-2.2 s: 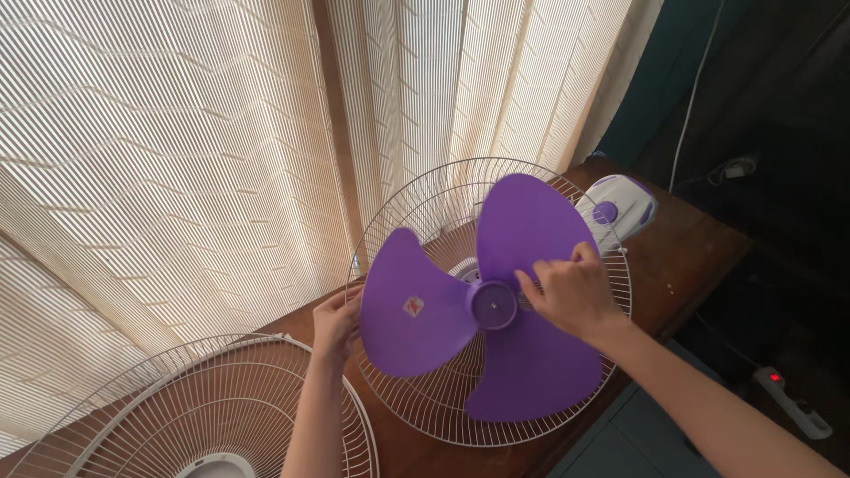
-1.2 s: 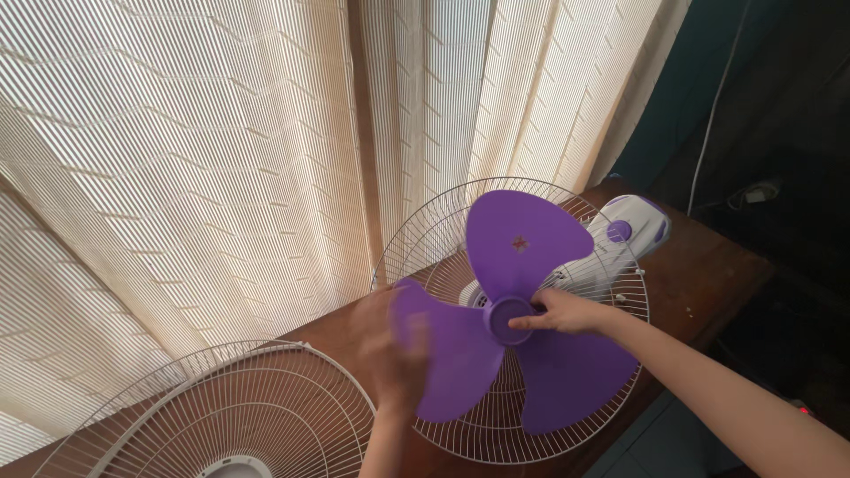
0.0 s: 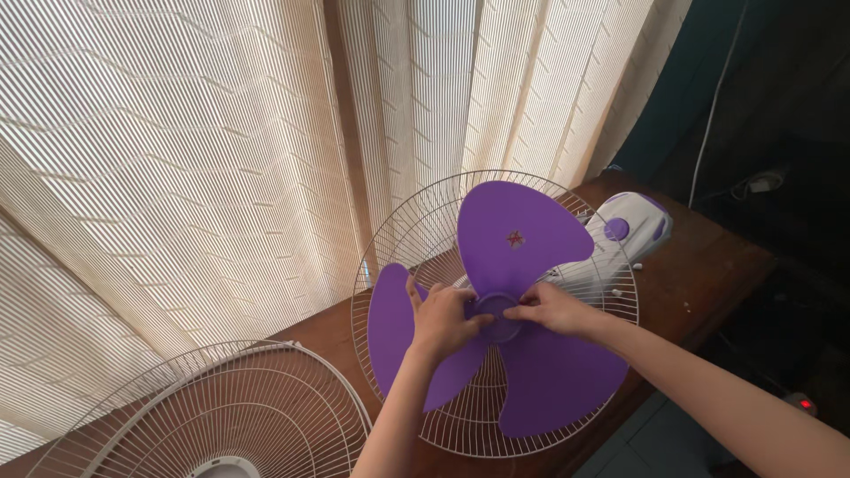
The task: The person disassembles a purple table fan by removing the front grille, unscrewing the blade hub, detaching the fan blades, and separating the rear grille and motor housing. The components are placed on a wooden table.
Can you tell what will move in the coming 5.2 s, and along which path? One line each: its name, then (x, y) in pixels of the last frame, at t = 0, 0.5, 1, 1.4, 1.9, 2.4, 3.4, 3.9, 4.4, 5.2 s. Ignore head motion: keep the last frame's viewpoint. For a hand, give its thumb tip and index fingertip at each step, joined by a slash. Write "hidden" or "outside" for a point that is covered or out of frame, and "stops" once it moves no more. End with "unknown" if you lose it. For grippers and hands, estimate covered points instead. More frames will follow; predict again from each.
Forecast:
purple three-blade fan propeller: (497, 317) (500, 319) (499, 319) (497, 323) (501, 317) (509, 324) (538, 324) (488, 336) (387, 365) outside
white wire rear grille: (495, 312) (495, 312) (495, 312) (495, 312) (495, 312) (495, 312) (496, 305) (483, 326) stops
left hand: (491, 319)/(476, 302) (493, 320)/(475, 306) (493, 320)/(476, 306) (490, 364)/(480, 355) (452, 314)/(456, 313) (456, 364)/(454, 331) (494, 322)/(481, 301) (453, 348)/(462, 350) (362, 377)/(377, 374) outside
right hand: (508, 315)/(512, 315) (505, 322)/(530, 308) (506, 323)/(529, 303) (512, 317)/(519, 323) (519, 324)/(513, 331) (518, 331)/(517, 337) (550, 330)/(550, 322) (518, 337)/(504, 348) (427, 385)/(422, 360) outside

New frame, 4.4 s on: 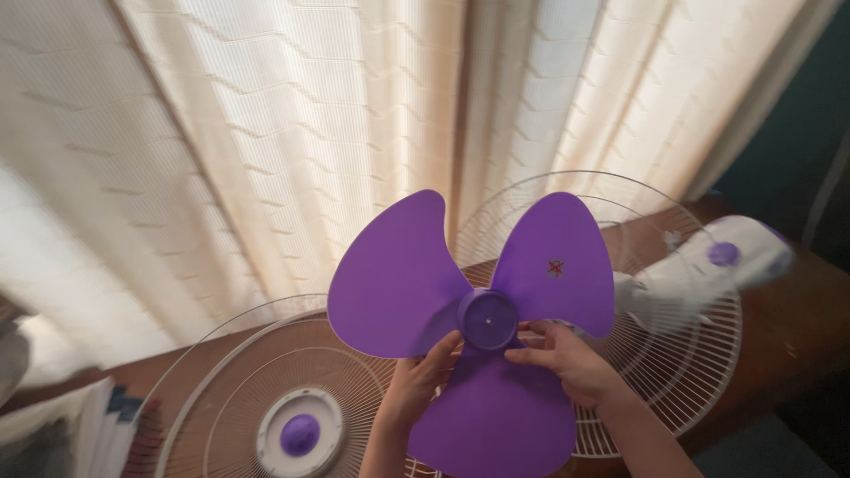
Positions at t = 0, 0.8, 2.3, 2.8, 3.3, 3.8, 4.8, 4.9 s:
purple three-blade fan propeller: (487, 320) (223, 449) outside (228, 374) stops
white wire rear grille: (591, 308) (591, 308) (591, 308) (591, 308) (591, 308) (557, 304) (566, 297) (567, 296)
left hand: (452, 332)/(460, 336) outside outside (214, 475)/(161, 468) (449, 332)/(412, 305) (442, 294)/(427, 280) (460, 326)/(455, 325) (461, 325)/(456, 324)
right hand: (510, 352)/(504, 332) (271, 465)/(261, 433) (273, 437)/(271, 406) (406, 359)/(405, 340) (564, 338)/(553, 326) (557, 332)/(573, 303) (554, 321)/(570, 289) (556, 320)/(570, 287)

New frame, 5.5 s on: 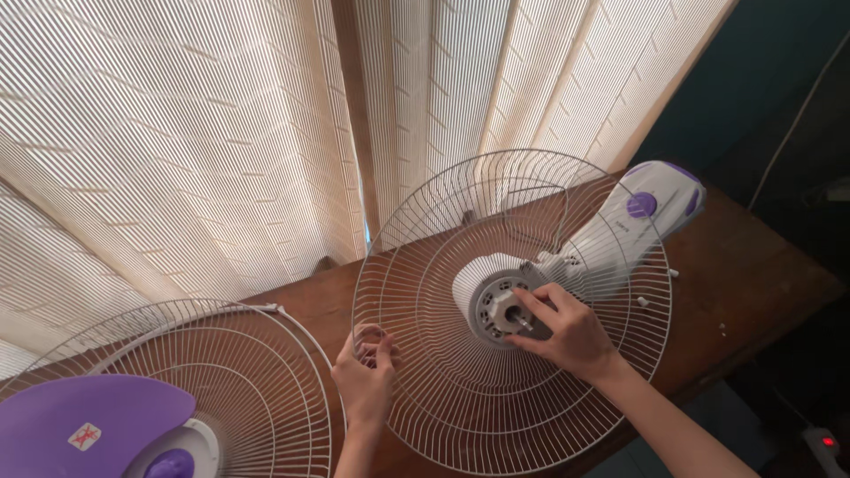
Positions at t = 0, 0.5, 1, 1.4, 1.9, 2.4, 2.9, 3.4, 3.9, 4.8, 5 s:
right hand: (511, 341)/(518, 290) (514, 341)/(524, 290) (522, 338)/(510, 290) (499, 336)/(550, 307) (488, 318)/(538, 317) (494, 308)/(537, 317) (486, 315)/(531, 306) (490, 331)/(538, 310) (509, 335)/(526, 290) (531, 342)/(509, 253) (509, 343)/(528, 273)

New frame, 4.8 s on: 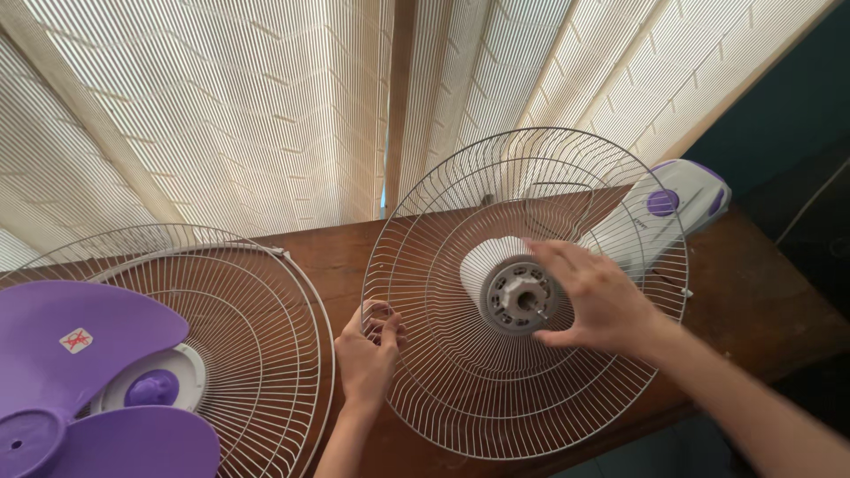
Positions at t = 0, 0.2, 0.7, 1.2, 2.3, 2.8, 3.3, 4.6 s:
right hand: (537, 335)/(532, 240) (514, 331)/(546, 265) (522, 325)/(523, 277) (511, 328)/(550, 268) (501, 318)/(531, 281) (501, 329)/(505, 264) (512, 321)/(519, 286) (499, 316)/(548, 280)

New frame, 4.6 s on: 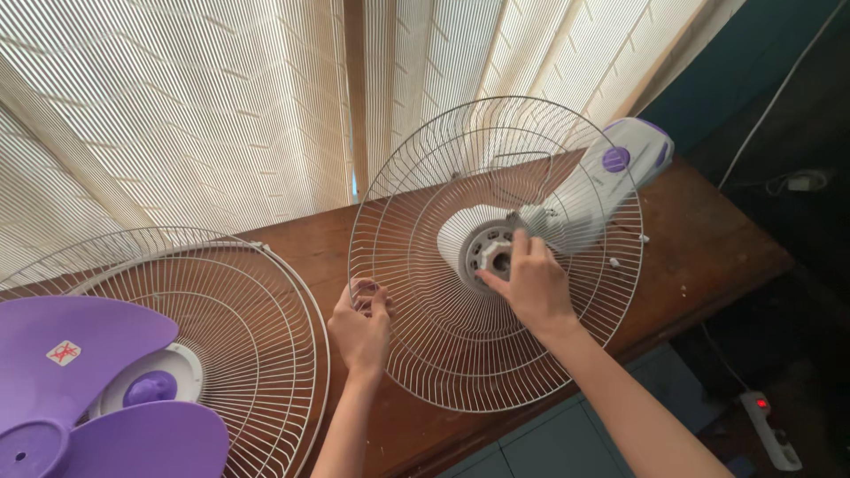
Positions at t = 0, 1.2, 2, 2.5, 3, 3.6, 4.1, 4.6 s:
white wire rear grille: (495, 255) (496, 258) (498, 259) (497, 259) (499, 261) (498, 266) (498, 264) (505, 273)
white plastic lock nut: (498, 259) (499, 266) (503, 271) (501, 267) (501, 270) (502, 273) (504, 269) (504, 278)
right hand: (482, 276)/(522, 237) (494, 287)/(498, 248) (495, 291)/(502, 248) (488, 283)/(509, 244) (508, 288)/(484, 267) (614, 296)/(649, 278) (476, 275)/(515, 266) (505, 305)/(491, 259)

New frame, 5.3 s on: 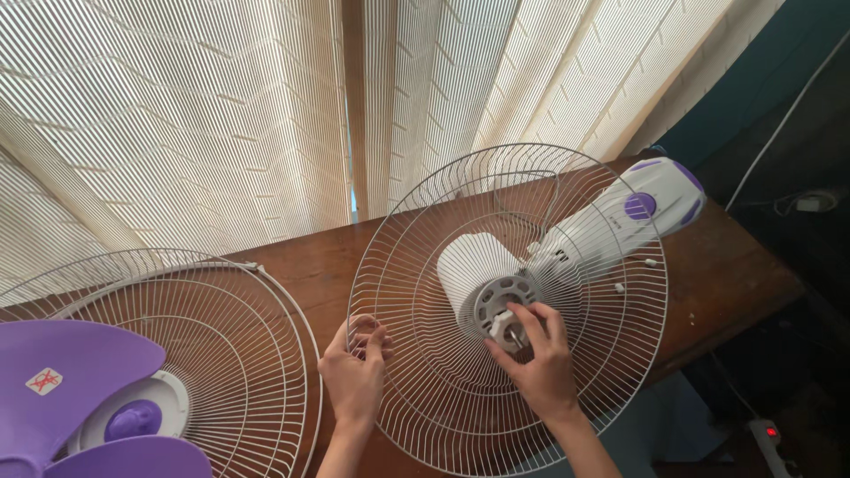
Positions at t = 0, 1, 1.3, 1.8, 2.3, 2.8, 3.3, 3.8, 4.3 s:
white wire rear grille: (507, 307) (518, 336) (515, 335) (516, 338) (506, 306) (506, 297) (503, 306) (502, 309) (499, 322)
white plastic lock nut: (510, 331) (525, 356) (543, 400) stops
white and purple fan motor body: (587, 238) (587, 238) (587, 238) (602, 237) (597, 206) (588, 212) (593, 220) stops
left hand: (380, 327)/(380, 320) (388, 350)/(386, 344) (388, 353)/(386, 348) (390, 353)/(387, 348) (386, 324)/(383, 317) (389, 302)/(384, 292) (384, 310)/(378, 302) (384, 311)/(379, 305) (380, 326)/(374, 320)
right hand: (486, 344)/(510, 305) (504, 382)/(520, 326) (710, 256)/(778, 241) (665, 204)/(702, 191) (667, 182)/(705, 167) (667, 209)/(685, 189) (672, 226)/(686, 202) (678, 275)/(661, 266) (651, 326)/(635, 312)

